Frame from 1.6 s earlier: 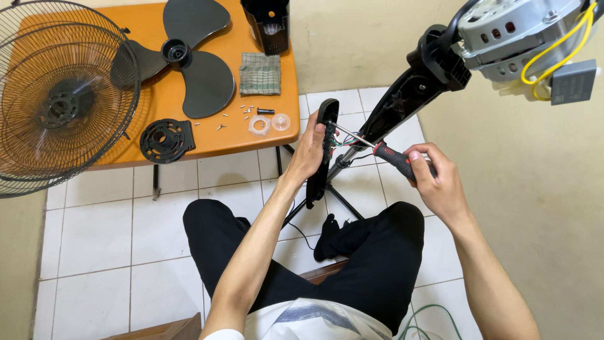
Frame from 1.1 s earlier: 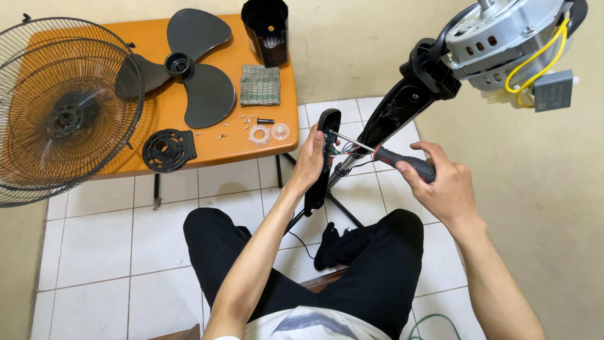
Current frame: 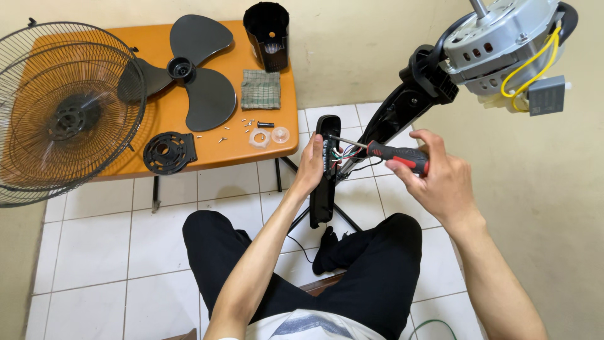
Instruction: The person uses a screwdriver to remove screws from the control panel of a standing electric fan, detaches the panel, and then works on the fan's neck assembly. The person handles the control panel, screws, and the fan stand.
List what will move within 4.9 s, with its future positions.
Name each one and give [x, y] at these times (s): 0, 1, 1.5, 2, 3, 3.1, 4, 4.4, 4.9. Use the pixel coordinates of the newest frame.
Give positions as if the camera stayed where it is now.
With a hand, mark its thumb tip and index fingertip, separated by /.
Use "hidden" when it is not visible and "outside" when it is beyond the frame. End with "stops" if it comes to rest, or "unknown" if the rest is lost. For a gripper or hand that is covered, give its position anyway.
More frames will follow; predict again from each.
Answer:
black fan control panel: [325, 171] [325, 174] [326, 176] [326, 177] [326, 180] [326, 180] [326, 187] stops
left hand: [317, 136]/[332, 137] [316, 136]/[333, 147] [316, 136]/[335, 148] [315, 136]/[338, 153] [314, 138]/[339, 154] [316, 138]/[338, 155] [323, 144]/[332, 153] [328, 147]/[330, 157] [328, 147]/[332, 154]
right hand: [389, 162]/[414, 134] [391, 157]/[409, 136] [395, 153]/[413, 131] [382, 158]/[398, 138] [390, 162]/[400, 143] [392, 160]/[402, 139] [385, 149]/[397, 144] [389, 145]/[402, 142] [385, 166]/[391, 148]

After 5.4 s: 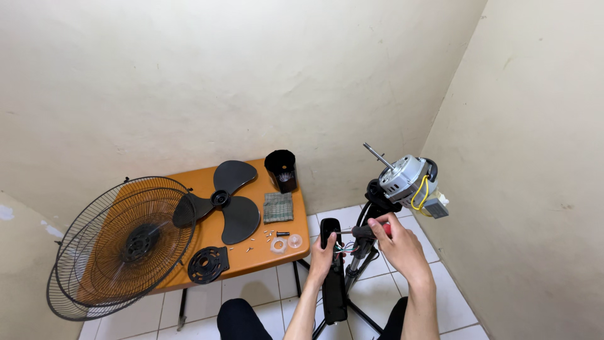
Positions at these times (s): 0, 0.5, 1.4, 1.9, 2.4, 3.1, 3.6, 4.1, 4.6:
left hand: [333, 232]/[336, 239] [332, 233]/[333, 238] [333, 235]/[333, 237] [335, 236]/[329, 231] [336, 237]/[330, 233] [337, 238]/[330, 230] stops
right hand: [371, 224]/[376, 226] [375, 233]/[378, 224] [383, 240]/[390, 228] [377, 248]/[378, 232] [379, 242]/[385, 222] [377, 239]/[385, 223] [380, 239]/[385, 223] [382, 244]/[384, 228] [384, 244]/[386, 226]

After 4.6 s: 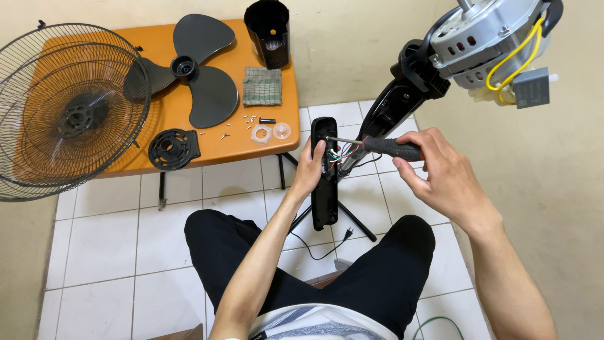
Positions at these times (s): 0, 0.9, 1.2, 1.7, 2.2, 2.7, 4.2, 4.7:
screwdriver with red and black handle: [374, 144] [374, 143] [377, 143] [377, 143] [379, 144] [378, 146] [381, 145] [385, 152]
left hand: [322, 141]/[331, 139] [331, 153]/[327, 137] [333, 152]/[326, 134] [335, 149]/[327, 137] [334, 147]/[327, 137] [329, 142]/[327, 136] stops
right hand: [397, 162]/[405, 140] [398, 161]/[406, 139] [401, 160]/[414, 135] [399, 161]/[412, 135] [400, 157]/[417, 131] [402, 155]/[420, 131] [402, 160]/[412, 129] [415, 160]/[432, 148]

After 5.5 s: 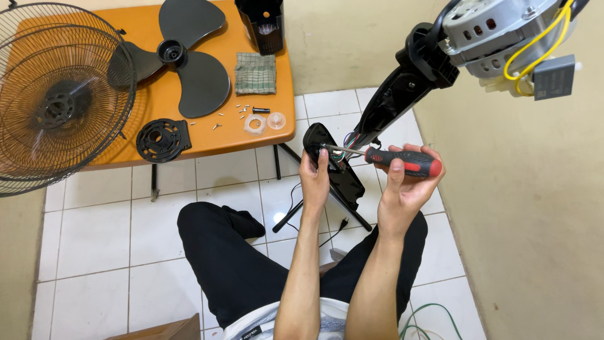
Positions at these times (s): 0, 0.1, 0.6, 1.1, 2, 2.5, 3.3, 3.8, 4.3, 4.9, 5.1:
black fan control panel: [334, 166] [333, 165] [332, 166] [331, 166] [327, 162] [320, 149] [319, 147] [318, 141] stops
left hand: [324, 150]/[326, 147] [323, 150]/[325, 145] [326, 152]/[324, 147] [325, 153]/[324, 148] [323, 152]/[323, 147] [322, 133]/[317, 117] [326, 129]/[319, 114] [326, 125]/[319, 109] stops
right hand: [395, 160]/[424, 147] [395, 158]/[426, 147] [402, 159]/[436, 146] [400, 160]/[441, 151] [437, 168]/[433, 160] [425, 161]/[421, 153] [394, 179]/[407, 158] [390, 176]/[400, 155] [391, 173]/[399, 156] [387, 172]/[398, 154] [382, 176]/[394, 159]

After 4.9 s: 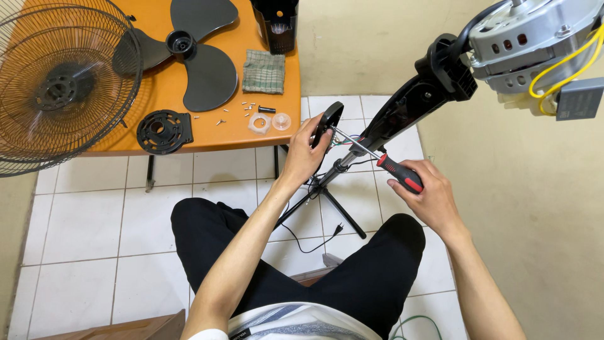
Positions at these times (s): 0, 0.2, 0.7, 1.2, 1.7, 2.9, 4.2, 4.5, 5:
screwdriver with red and black handle: [384, 161] [381, 165] [384, 162] [382, 161] [390, 159] [378, 173] [382, 168] [383, 165] [387, 165]
black fan control panel: [321, 142] [321, 143] [322, 144] [324, 149] [325, 150] [325, 148] [324, 147] [325, 147] [332, 148]
left hand: [330, 133]/[327, 113] [330, 132]/[327, 113] [329, 131]/[324, 112] [327, 131]/[325, 118] [328, 131]/[325, 119] [330, 138]/[327, 121] [330, 139]/[326, 119] [329, 137]/[325, 119] [319, 136]/[309, 120]
right hand: [389, 183]/[401, 166] [383, 186]/[397, 170] [390, 183]/[401, 164] [394, 182]/[399, 164] [394, 181]/[403, 165] [388, 188]/[390, 175] [392, 186]/[398, 168] [394, 184]/[399, 168] [396, 185]/[403, 169]

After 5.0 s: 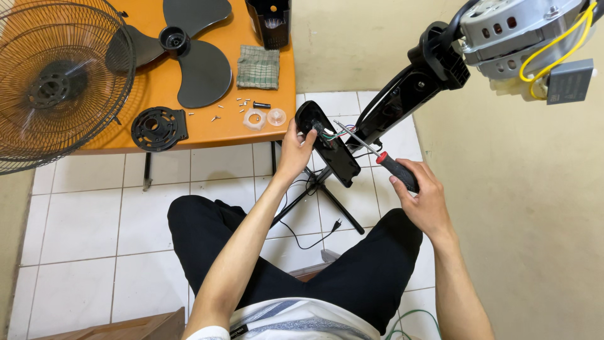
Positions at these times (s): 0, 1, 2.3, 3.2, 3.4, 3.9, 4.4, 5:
screwdriver with red and black handle: [382, 158] [327, 165] [333, 189] [357, 153] [342, 142] [352, 162] [355, 165] [356, 166]
black fan control panel: [327, 143] [330, 131] [330, 131] [320, 157] [316, 159] [323, 169] [327, 173] [327, 175]
left hand: [314, 131]/[304, 115] [281, 138]/[282, 131] [288, 150]/[287, 139] [318, 187]/[314, 170] [315, 192]/[307, 176] [319, 168]/[315, 167] [325, 153]/[316, 139] [323, 156]/[311, 146]
right hand: [392, 178]/[398, 161] [337, 182]/[340, 166] [331, 201]/[334, 194] [336, 156]/[337, 154] [319, 151]/[330, 144] [329, 169]/[331, 164] stops

